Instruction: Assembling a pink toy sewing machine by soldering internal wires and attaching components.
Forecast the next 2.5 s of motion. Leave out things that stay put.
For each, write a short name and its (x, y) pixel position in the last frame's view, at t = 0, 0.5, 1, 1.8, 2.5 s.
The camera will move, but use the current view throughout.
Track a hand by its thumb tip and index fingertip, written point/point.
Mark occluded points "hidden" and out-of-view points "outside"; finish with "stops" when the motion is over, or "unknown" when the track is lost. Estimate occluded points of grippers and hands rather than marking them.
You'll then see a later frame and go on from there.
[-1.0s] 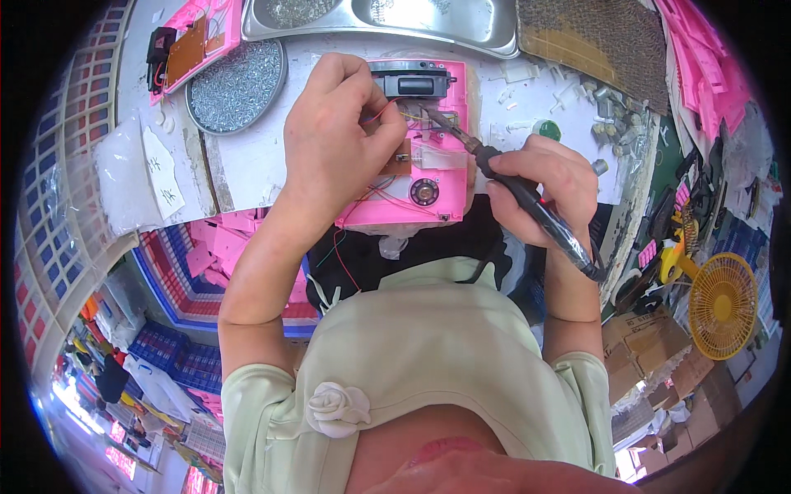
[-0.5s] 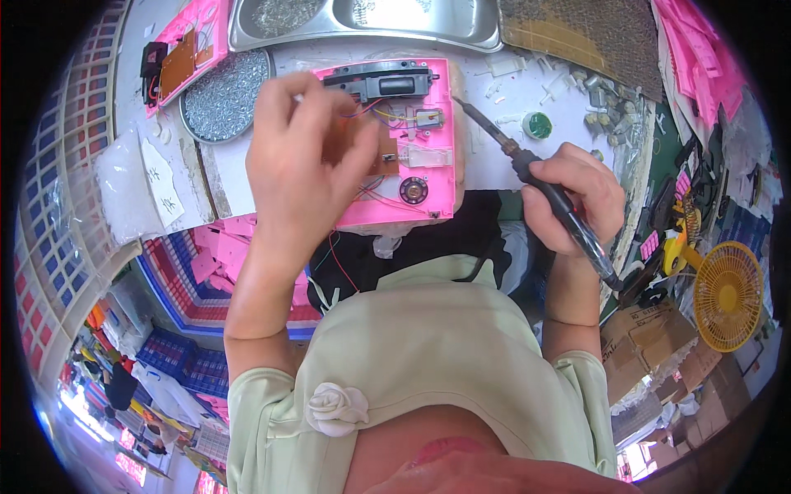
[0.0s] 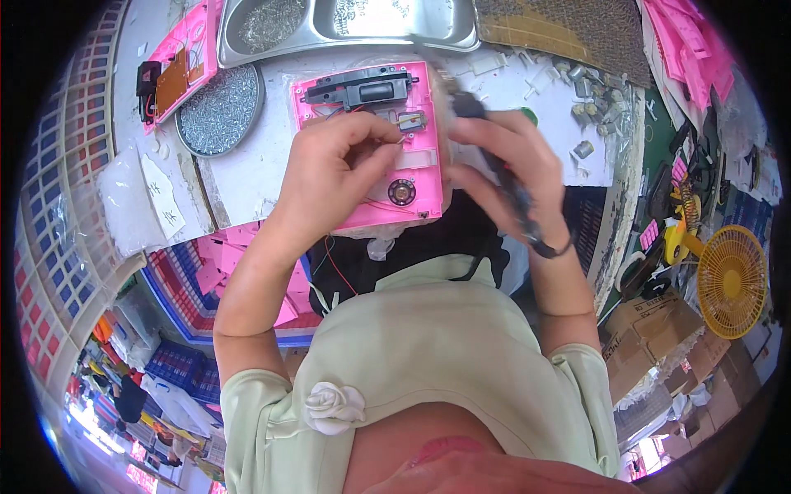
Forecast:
black soldering iron: (494, 158) (433, 131) (543, 227) (508, 228) (510, 230)
left hand: (390, 152)/(390, 144) (390, 147)/(383, 143) (388, 178)/(393, 165) (391, 175)/(392, 167) (385, 182)/(392, 168)
right hand: (457, 166)/(451, 125) (415, 143)/(399, 105) (519, 230)/(519, 211) (480, 223)/(471, 208) (479, 224)/(470, 208)

